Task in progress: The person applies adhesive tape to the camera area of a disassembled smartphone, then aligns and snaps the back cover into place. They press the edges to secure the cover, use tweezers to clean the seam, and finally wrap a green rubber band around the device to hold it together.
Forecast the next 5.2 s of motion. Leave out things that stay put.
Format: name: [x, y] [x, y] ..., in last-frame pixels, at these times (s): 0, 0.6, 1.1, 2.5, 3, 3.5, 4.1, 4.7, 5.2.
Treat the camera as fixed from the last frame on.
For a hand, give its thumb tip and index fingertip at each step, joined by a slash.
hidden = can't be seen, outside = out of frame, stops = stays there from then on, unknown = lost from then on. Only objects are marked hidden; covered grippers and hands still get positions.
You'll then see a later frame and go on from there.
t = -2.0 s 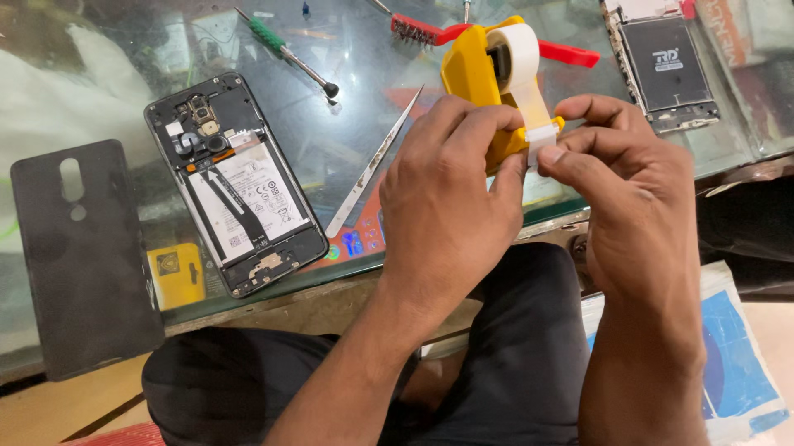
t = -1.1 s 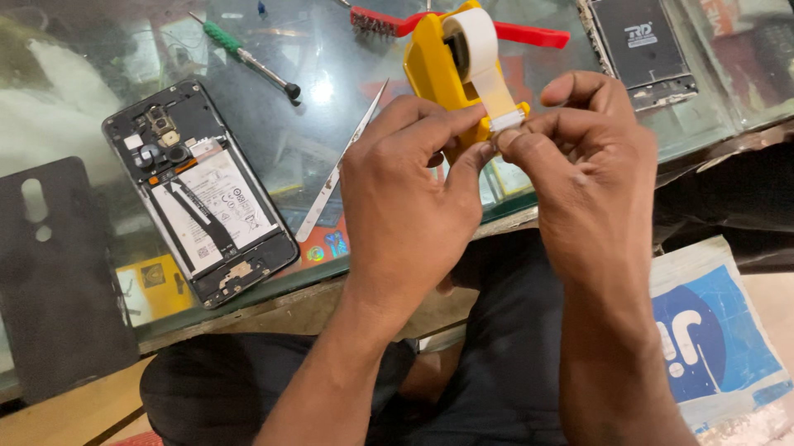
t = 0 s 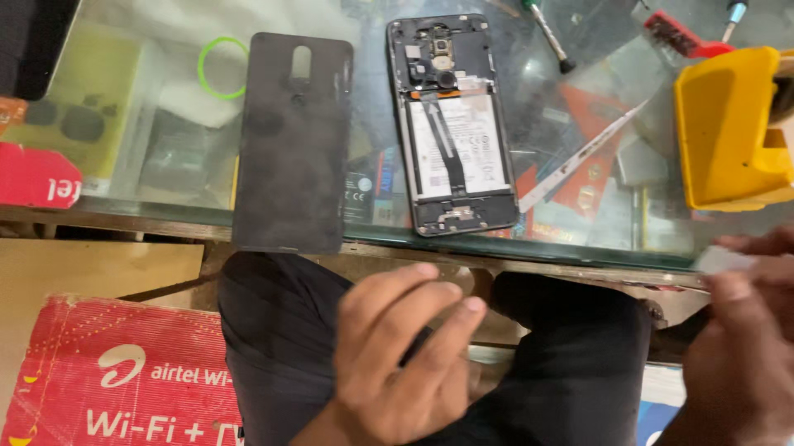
small piece of white tape: [722, 261] [526, 200] [545, 264] [517, 271] [539, 252] [536, 253] [536, 245] [540, 239] [545, 224]
left hand: [462, 312]/[481, 292] [432, 284]/[425, 245] [526, 263]/[527, 254] [504, 282]/[494, 263] [441, 162]/[454, 109] [460, 119]/[478, 83] [444, 118]/[460, 87] [364, 194]/[368, 123] [407, 186]/[385, 106]
right hand: [722, 279]/[717, 276] [525, 220]/[536, 202] [548, 286]/[552, 256] [535, 276]/[536, 248] [563, 252]/[567, 227] [559, 256]/[562, 232] [559, 250]/[562, 225] [566, 245]/[567, 225] [559, 228]/[567, 222]

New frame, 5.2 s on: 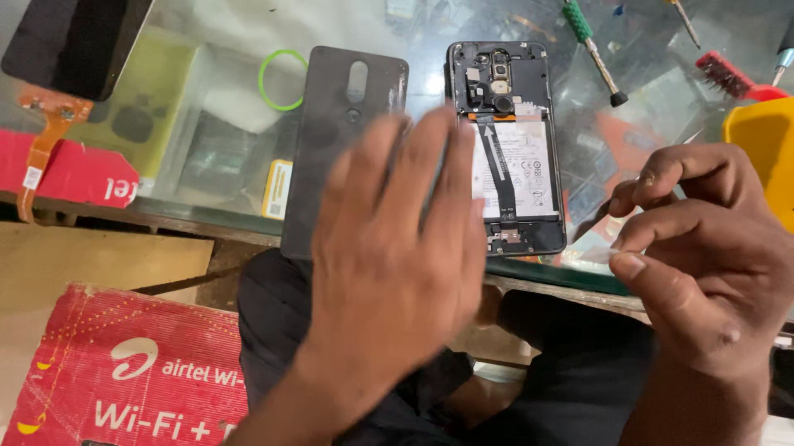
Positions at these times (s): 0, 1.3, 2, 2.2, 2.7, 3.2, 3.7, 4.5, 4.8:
small piece of white tape: [598, 255] [473, 106] [473, 100] [473, 100] [475, 100] [476, 102] [479, 101] [475, 103] [467, 104]
left hand: [473, 211]/[462, 134] [445, 96]/[464, 77] [460, 85]/[460, 79] [463, 83]/[458, 80] [465, 91]/[463, 82] [467, 96]/[461, 89] [468, 96]/[462, 94] [463, 95]/[464, 87] [438, 109]/[466, 84]
right hand: [614, 260]/[621, 254] [501, 110]/[520, 92] [502, 95]/[517, 88] [504, 98]/[514, 88] [504, 96]/[519, 87] [510, 72]/[512, 73] [551, 100]/[519, 83] [525, 117]/[505, 105] [523, 117]/[496, 99]

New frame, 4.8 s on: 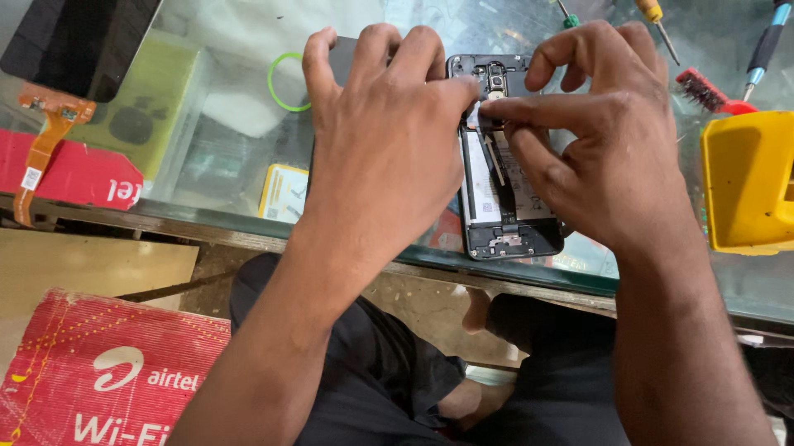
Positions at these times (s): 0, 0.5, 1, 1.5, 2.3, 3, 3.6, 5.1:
black smartphone body: [502, 156] [502, 156] [502, 156] [502, 156] [515, 198] [514, 195] [517, 194] [521, 194]
black phone back cover: [347, 142] [347, 142] [347, 142] [347, 142] [347, 142] [347, 142] [347, 142] [356, 211]
left hand: [444, 119]/[471, 96] [442, 167]/[473, 93] [451, 167]/[473, 121] [450, 171]/[471, 123] [481, 184]/[498, 130] [463, 191]/[483, 136] [490, 193]/[497, 149] [349, 315]/[340, 298]
right hand: [523, 128]/[499, 111] [548, 121]/[511, 97] [536, 131]/[500, 112] [587, 99]/[556, 85] [510, 304]/[531, 243] [504, 306]/[532, 240] [506, 306]/[531, 243] [611, 250]/[621, 237]

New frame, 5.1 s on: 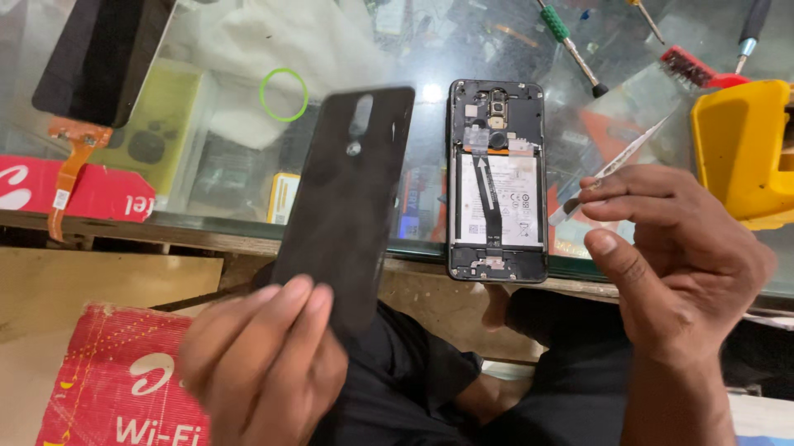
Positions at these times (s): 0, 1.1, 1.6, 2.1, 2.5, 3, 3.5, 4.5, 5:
black phone back cover: [344, 208] [499, 172] [490, 183] [492, 188] [496, 185] [494, 181] stops
left hand: [332, 304]/[322, 287] [475, 271]/[441, 208] [476, 252]/[451, 216] [466, 300]/[466, 241] [486, 290]/[478, 239] [481, 209]/[479, 150] [477, 199]/[472, 141] [478, 181]/[470, 119] [460, 123]/[463, 85]
right hand: [586, 228]/[597, 215] [513, 258]/[548, 178] [495, 314]/[520, 218] [486, 312]/[506, 230] [503, 295]/[516, 231] [500, 295]/[510, 229] [496, 289]/[504, 220] [507, 263]/[523, 252] [513, 262]/[523, 252]

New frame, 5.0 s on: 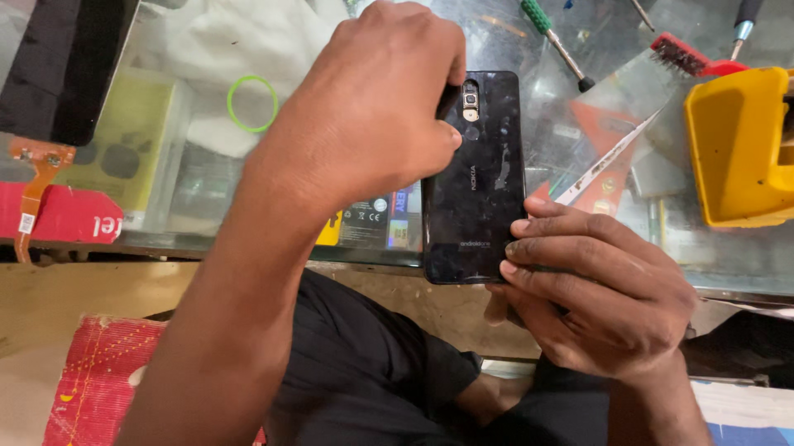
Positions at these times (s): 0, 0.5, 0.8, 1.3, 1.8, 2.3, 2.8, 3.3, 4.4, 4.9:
black smartphone body: [474, 178] [471, 182] [468, 160] [470, 112] [489, 105] [505, 132] [501, 146] [502, 217] [494, 264] [491, 274]
black phone back cover: [474, 178] [471, 182] [469, 160] [471, 112] [489, 105] [507, 133] [504, 148] [500, 224] [489, 275] [487, 283]
left hand: [438, 124]/[439, 84] [444, 140]/[434, 86] [457, 96]/[475, 25] [436, 58]/outside [476, 171]/[453, 48] [486, 193]/[465, 56] [478, 184]/[477, 145] [473, 221]/[485, 182] [466, 254]/[471, 239] [468, 257]/[460, 251]
right hand: [496, 270]/[506, 261] [494, 274]/[509, 261] [503, 277]/[512, 266] [491, 195]/[507, 116] [521, 158]/[509, 136] [554, 139]/[512, 112] [555, 153]/[512, 125] [546, 221]/[520, 179] [587, 244]/[522, 230] [583, 252]/[516, 228]

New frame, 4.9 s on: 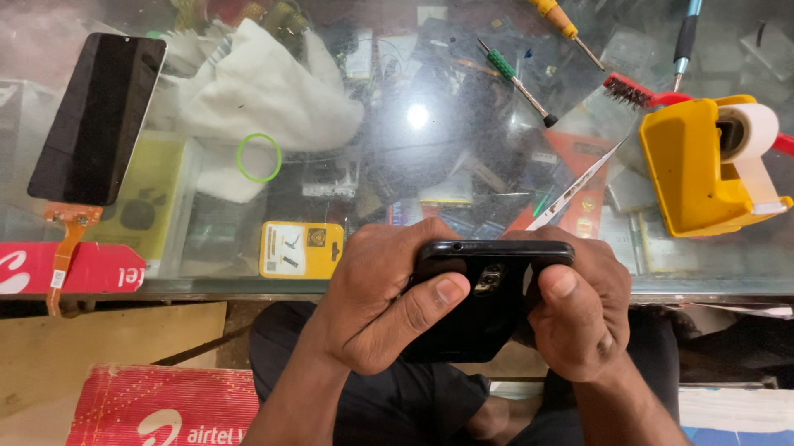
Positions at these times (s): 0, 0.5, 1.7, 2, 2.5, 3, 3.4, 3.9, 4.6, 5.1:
black smartphone body: [481, 295] [476, 293] [431, 244] [441, 230] [459, 202] [459, 198] [461, 197] [460, 197] [460, 196] [464, 192]
black phone back cover: [478, 304] [473, 300] [431, 244] [441, 230] [459, 202] [459, 198] [461, 197] [460, 197] [460, 196] [464, 192]
left hand: [457, 281]/[451, 277] [464, 268]/[446, 272] [385, 184]/[420, 187] [394, 161]/[431, 161] [432, 198]/[438, 129] [434, 191]/[435, 119] [438, 190]/[437, 114] [436, 190]/[432, 115] [437, 187]/[430, 113] [439, 185]/[430, 108]
right hand: [559, 269]/[501, 251] [558, 250]/[509, 265] [497, 246]/[468, 249] [500, 223]/[489, 250] [514, 194]/[482, 214] [492, 204]/[475, 155] [493, 202]/[480, 151] [491, 205]/[479, 151] [492, 201]/[477, 147] [503, 191]/[479, 146]

